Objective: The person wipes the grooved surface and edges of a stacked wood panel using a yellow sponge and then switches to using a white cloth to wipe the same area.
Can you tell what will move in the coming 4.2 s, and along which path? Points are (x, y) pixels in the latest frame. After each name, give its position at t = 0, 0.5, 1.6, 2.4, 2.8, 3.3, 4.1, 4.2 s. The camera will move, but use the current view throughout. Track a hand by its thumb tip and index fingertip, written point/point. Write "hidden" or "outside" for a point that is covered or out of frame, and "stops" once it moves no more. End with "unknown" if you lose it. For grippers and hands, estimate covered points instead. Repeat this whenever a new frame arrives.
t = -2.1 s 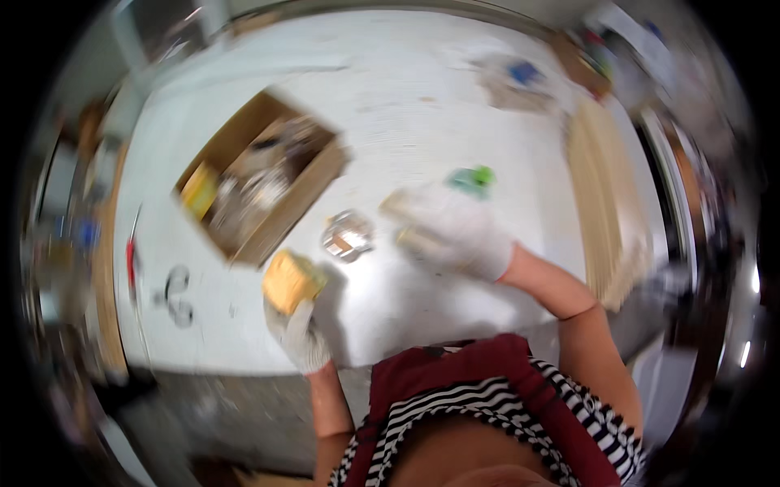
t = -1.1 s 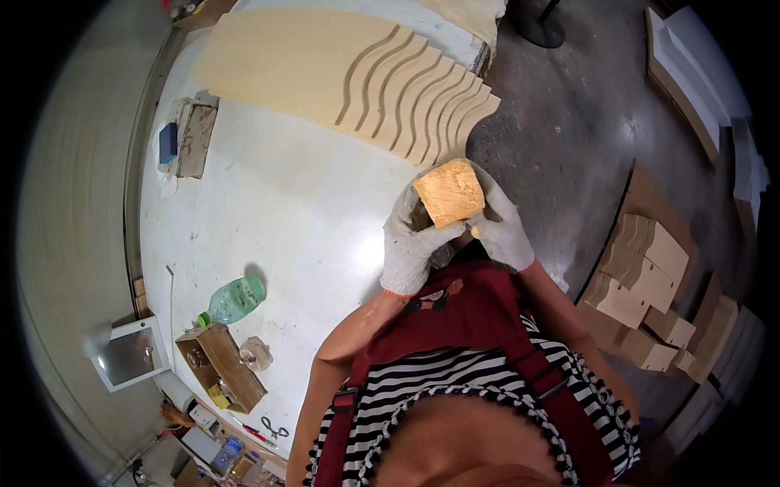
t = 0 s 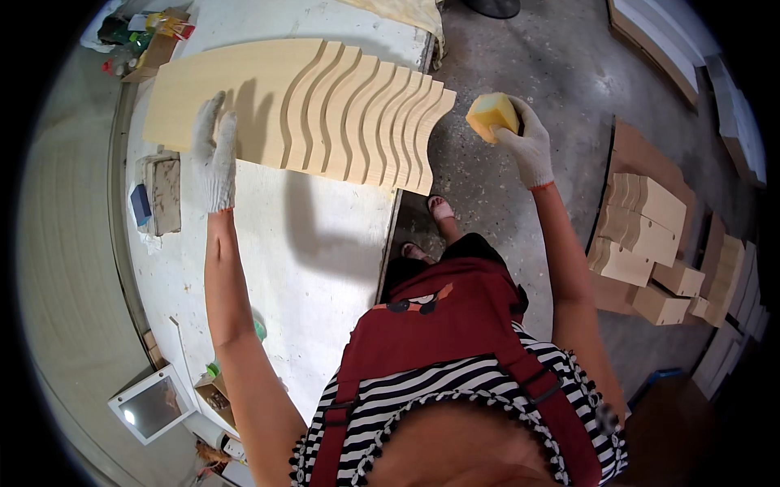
yellow sponge: (491, 117) (475, 105) (472, 96) (451, 129) (446, 153) (444, 199) (458, 182) (452, 184)
left hand: (231, 117)/(218, 98) (255, 119)/(245, 96) stops
right hand: (494, 126)/(505, 99) (477, 118)/(486, 85) (474, 107)/(482, 78) (453, 140)/(457, 108) (449, 166)/(441, 134) (448, 214)/(440, 181) (462, 198)/(463, 165) (457, 200)/(456, 167)

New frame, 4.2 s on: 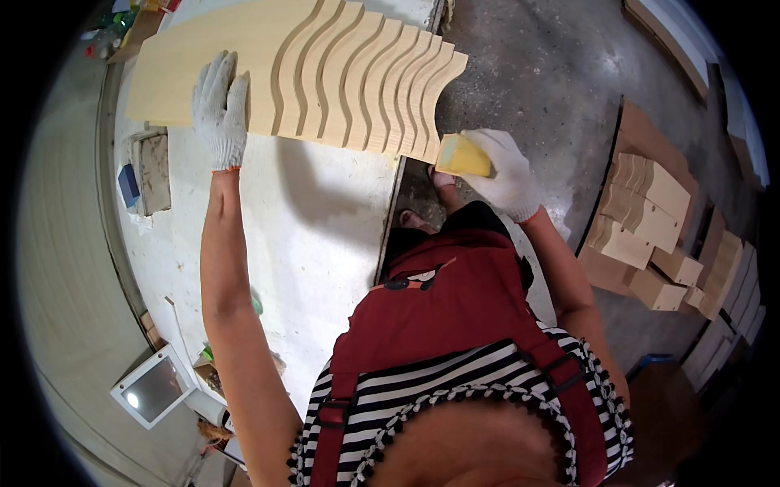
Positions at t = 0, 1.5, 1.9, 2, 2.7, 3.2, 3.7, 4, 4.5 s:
yellow sponge: (462, 156) (477, 74) (491, 59) (486, 59) (488, 57) (472, 53) (475, 45) (472, 50) (474, 35)
right hand: (466, 174)/(466, 138) (481, 86)/(487, 54) (496, 68)/(501, 37) (490, 69)/(492, 38) (492, 65)/(498, 35) (474, 64)/(472, 32) (475, 56)/(475, 24) (477, 60)/(475, 26) (477, 47)/(476, 15)

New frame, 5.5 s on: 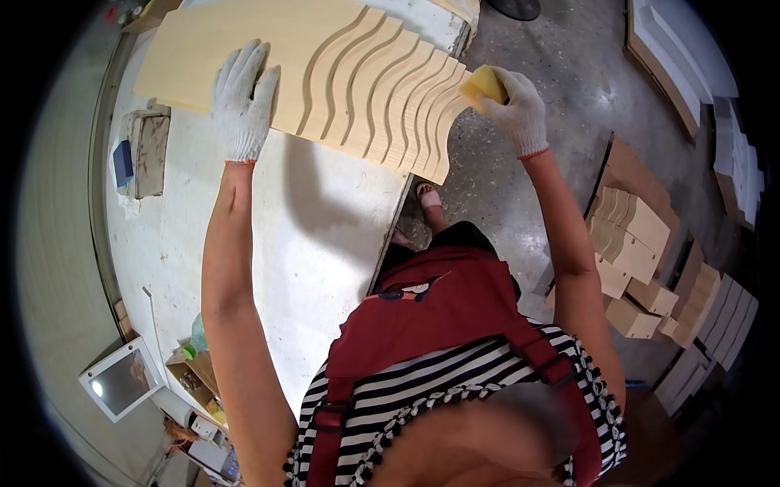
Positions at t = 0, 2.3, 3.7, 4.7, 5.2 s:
yellow sponge: (483, 88) (477, 164) (456, 160) (446, 155) (462, 108)
left hand: (271, 70)/(264, 48) (273, 69)/(266, 47) (274, 48)/(262, 27) stops
right hand: (483, 96)/(491, 69) (475, 177)/(478, 140) (459, 177)/(454, 141) (455, 172)/(442, 134) (468, 123)/(466, 89)

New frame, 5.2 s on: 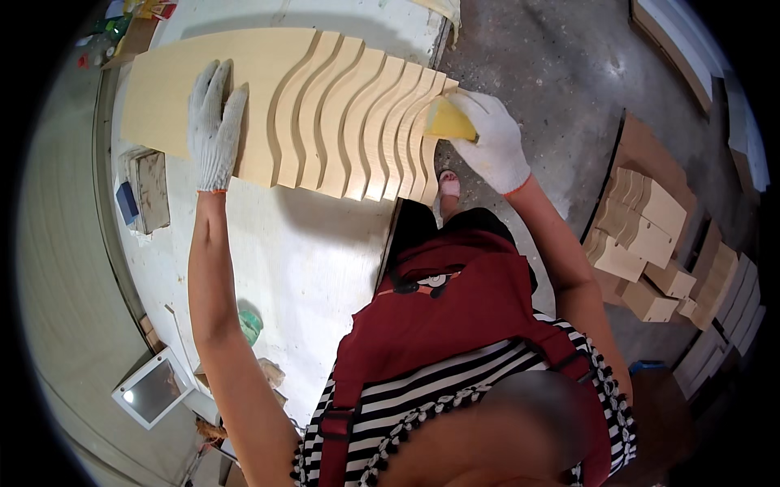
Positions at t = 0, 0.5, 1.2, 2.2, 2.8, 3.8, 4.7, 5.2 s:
yellow sponge: (448, 119) (476, 94) (488, 62) (473, 87) (468, 117) (474, 83) (426, 170) (474, 112)
right hand: (457, 135)/(452, 99) (483, 101)/(485, 67) (493, 73)/(494, 41) (476, 100)/(478, 64) (476, 125)/(473, 88) (476, 96)/(483, 60) (431, 185)/(421, 146) (476, 128)/(483, 88)

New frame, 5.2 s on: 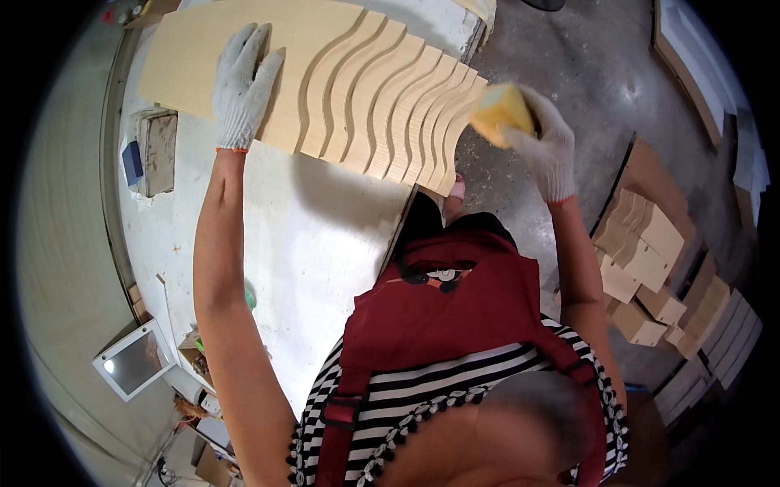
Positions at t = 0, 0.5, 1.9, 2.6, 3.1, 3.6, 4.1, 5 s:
yellow sponge: (501, 113) (477, 84) (436, 198) (453, 179) (448, 175) (463, 110) (514, 65) (427, 118)
right hand: (501, 128)/(512, 91) (472, 97)/(485, 65) (444, 213)/(436, 177) (462, 192)/(454, 153) (460, 188)/(445, 152) (470, 126)/(464, 89) (519, 76)/(528, 46) (432, 129)/(436, 92)

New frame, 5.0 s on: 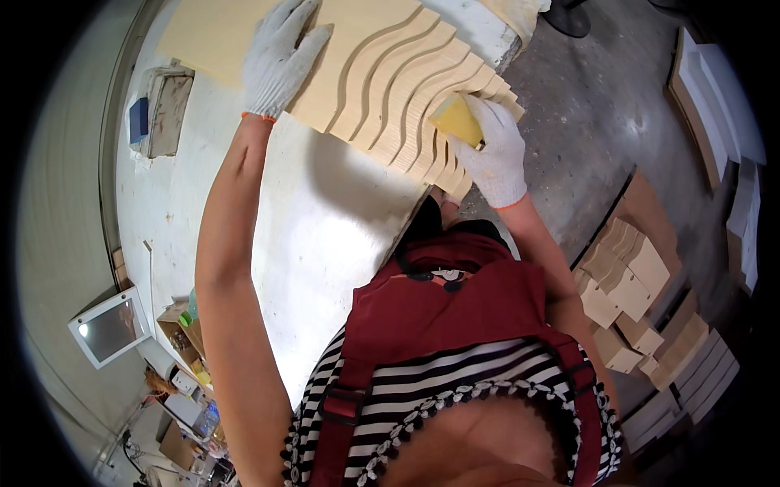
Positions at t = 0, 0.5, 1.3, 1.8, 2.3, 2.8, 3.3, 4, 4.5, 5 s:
yellow sponge: (456, 121) (445, 199) (454, 126) (441, 170) (441, 166) (443, 178) (466, 109) (493, 70) (450, 101) (411, 210)
right hand: (458, 132)/(469, 97) (453, 210)/(454, 168) (457, 151)/(462, 107) (451, 186)/(445, 145) (448, 179)/(434, 141) (450, 193)/(445, 155) (473, 125)/(472, 85) (491, 79)/(511, 53) (449, 114)/(457, 77) (418, 218)/(416, 177)

